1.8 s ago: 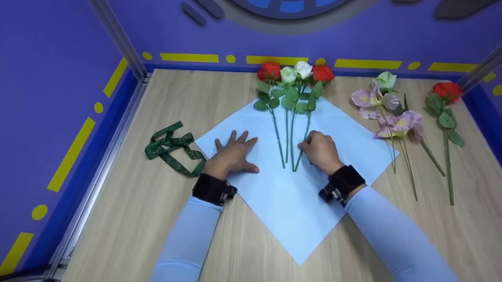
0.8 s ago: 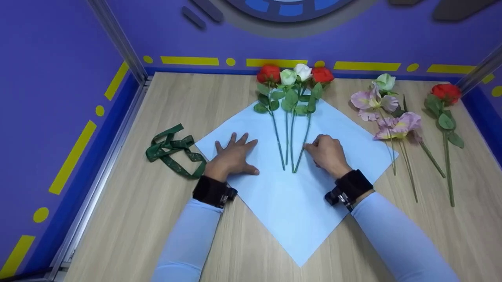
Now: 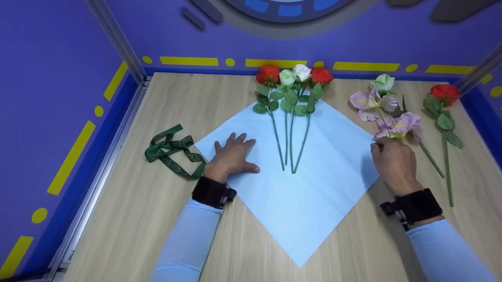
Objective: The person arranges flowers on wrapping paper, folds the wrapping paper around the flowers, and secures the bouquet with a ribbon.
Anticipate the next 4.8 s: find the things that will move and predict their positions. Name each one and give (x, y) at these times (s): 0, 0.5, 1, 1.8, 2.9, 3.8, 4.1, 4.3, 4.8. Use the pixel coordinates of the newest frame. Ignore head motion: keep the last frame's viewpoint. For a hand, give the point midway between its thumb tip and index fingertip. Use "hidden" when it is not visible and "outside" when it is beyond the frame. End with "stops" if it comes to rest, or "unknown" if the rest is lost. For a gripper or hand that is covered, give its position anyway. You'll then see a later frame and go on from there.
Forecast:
red rose with straight stem: (444, 136) (444, 136) (445, 134) (437, 115) (294, 106) (283, 112) stops
right hand: (376, 149) (438, 159) (450, 172) (435, 155) (297, 136) (285, 142) (287, 147) stops

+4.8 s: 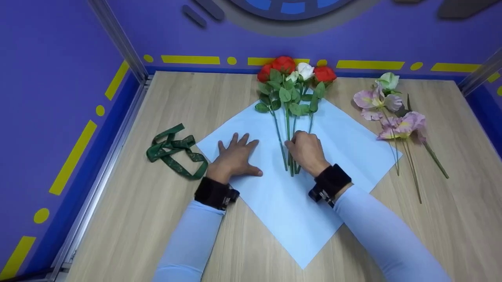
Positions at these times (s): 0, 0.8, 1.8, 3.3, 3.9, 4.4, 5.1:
pale green rose: (408, 116) (408, 116) (408, 116) (421, 118) (426, 89) (362, 91) (307, 112)
right hand: (291, 148) (311, 142) (405, 143) (440, 164) (420, 139) (355, 135) (304, 149)

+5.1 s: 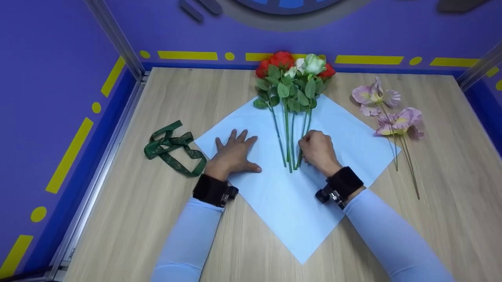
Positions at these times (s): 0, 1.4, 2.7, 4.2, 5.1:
right hand: (303, 145) (305, 144) (315, 142) (398, 152) (403, 150)

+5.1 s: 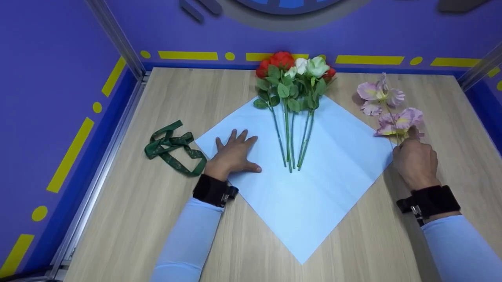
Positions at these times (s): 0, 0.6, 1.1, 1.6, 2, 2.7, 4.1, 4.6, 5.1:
pink iris with drooping petal: (387, 105) (381, 83) (322, 73) (299, 83) (303, 90) stops
right hand: (403, 150) (393, 141) (330, 122) (305, 126) (301, 130) (298, 133) (400, 159) (415, 181) (418, 177)

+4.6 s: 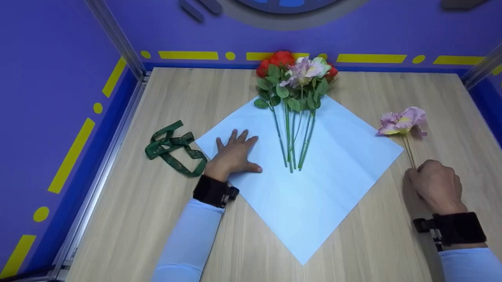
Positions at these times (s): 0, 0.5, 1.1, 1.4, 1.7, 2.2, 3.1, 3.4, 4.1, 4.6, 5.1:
pink and yellow iris: (406, 136) (411, 132) (345, 90) (309, 85) (282, 90) (289, 93) (288, 95) (285, 96) (294, 87) (289, 89) (283, 93)
right hand: (417, 181) (420, 177) (351, 135) (321, 127) (302, 128) (299, 130) (300, 132) (299, 134) (299, 124) stops

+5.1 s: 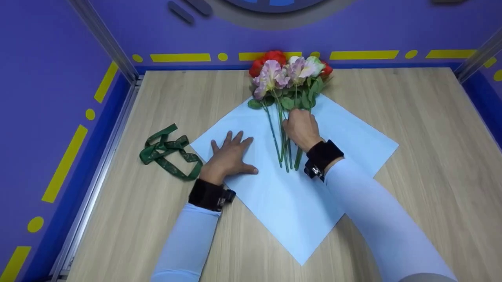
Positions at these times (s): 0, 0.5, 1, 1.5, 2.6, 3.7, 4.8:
blue and pink wrapping paper: (294, 162) (294, 162) (294, 162) (294, 162) (294, 162) (295, 160) (294, 146)
right hand: (291, 126) (292, 124) (288, 126) (290, 126) (338, 175) (339, 197) (351, 167)

